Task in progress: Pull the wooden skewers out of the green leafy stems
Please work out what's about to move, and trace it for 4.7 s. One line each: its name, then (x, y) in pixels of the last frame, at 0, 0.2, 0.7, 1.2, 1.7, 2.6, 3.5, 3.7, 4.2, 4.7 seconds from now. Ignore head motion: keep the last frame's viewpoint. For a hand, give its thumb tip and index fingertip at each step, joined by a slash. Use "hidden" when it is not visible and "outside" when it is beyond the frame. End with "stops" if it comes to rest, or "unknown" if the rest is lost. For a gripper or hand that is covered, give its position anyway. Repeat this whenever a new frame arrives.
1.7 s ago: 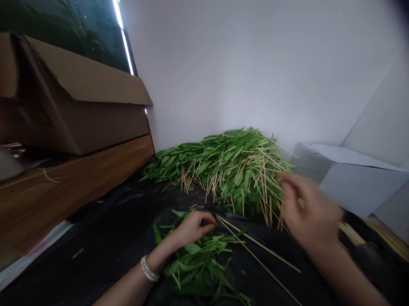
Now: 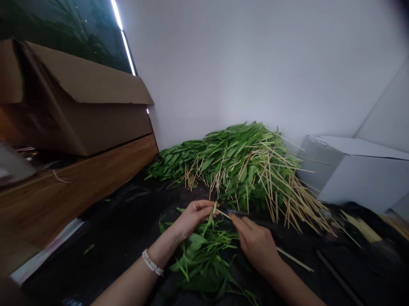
green leafy stem: (212, 217) (212, 217) (211, 217) (213, 217) (213, 217) (223, 221) (246, 220) (231, 219) (226, 223) (226, 223)
left hand: (215, 208)/(218, 206) (217, 210)/(220, 207) (216, 209)/(220, 206) (219, 212)/(222, 210) (217, 212)/(218, 208) (224, 220)/(227, 218) (224, 222)/(224, 222) (219, 211)/(218, 210) (216, 208)/(216, 203) (217, 209)/(217, 205)
right hand: (241, 226)/(229, 215) (241, 226)/(229, 215) (241, 226)/(229, 215) (240, 228)/(228, 218) (237, 227)/(227, 219) (232, 225)/(225, 227) (251, 214)/(246, 211) (245, 218)/(238, 216) (239, 224)/(231, 220) (239, 225)/(231, 221)

